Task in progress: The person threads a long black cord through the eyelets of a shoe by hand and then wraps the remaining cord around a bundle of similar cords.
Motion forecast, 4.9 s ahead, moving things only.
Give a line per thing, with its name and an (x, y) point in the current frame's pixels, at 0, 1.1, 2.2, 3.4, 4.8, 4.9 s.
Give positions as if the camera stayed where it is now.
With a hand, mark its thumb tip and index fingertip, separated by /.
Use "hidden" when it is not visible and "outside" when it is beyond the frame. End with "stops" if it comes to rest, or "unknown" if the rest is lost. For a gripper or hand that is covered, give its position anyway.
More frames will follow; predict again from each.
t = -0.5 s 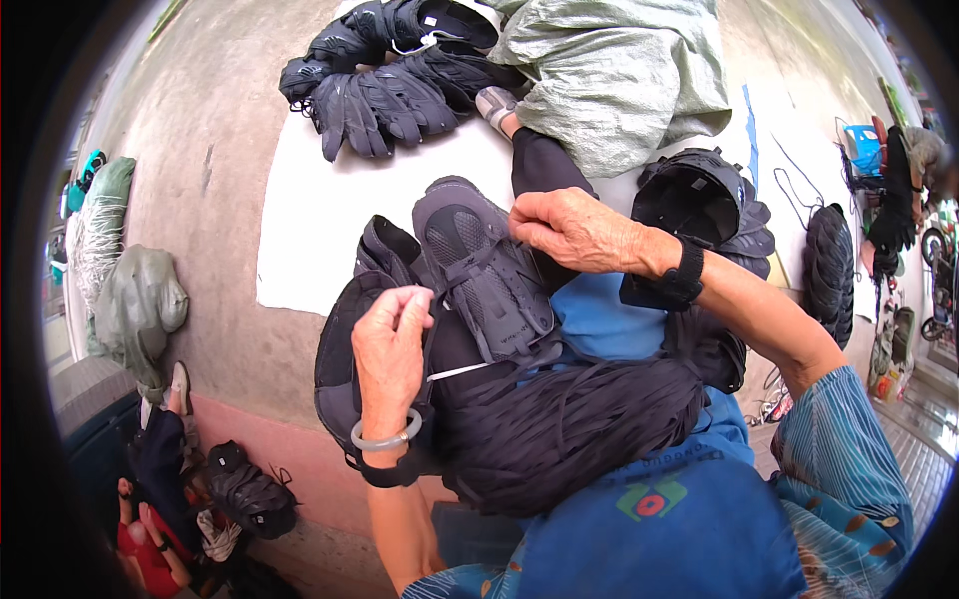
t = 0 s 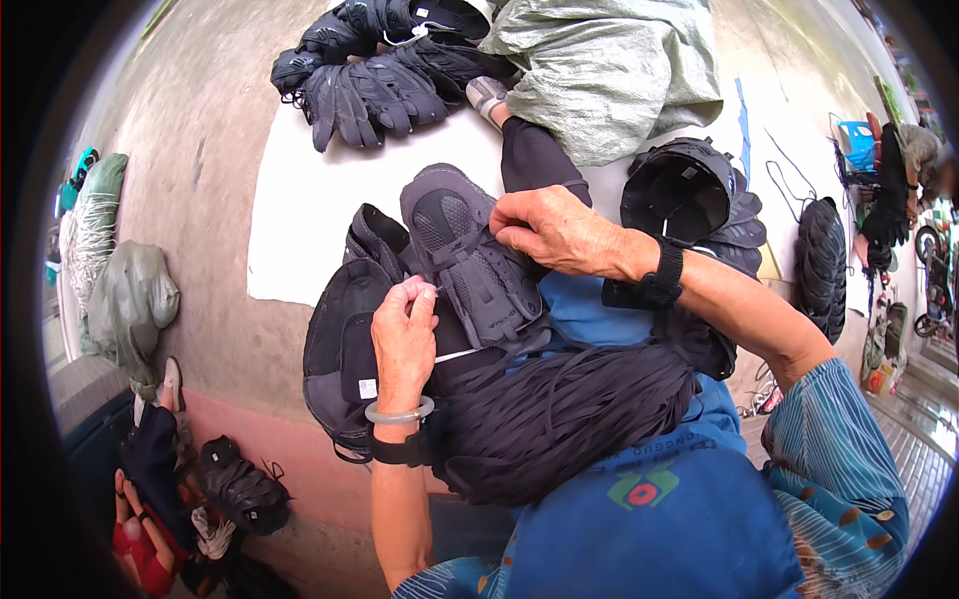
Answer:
dark gray shoe upper: (469, 258) (470, 254) (469, 257) (472, 238) (455, 208) (455, 207)
left hand: (431, 286)/(435, 288) (430, 262)/(425, 262) (441, 250)/(441, 264) (474, 256)/(447, 264) (468, 240)/(438, 255) (468, 241)/(438, 255)
right hand: (505, 235)/(505, 229) (492, 232)/(502, 228) (481, 232)/(502, 234) (510, 259)/(502, 234) (463, 247)/(470, 236) (462, 248)/(469, 236)

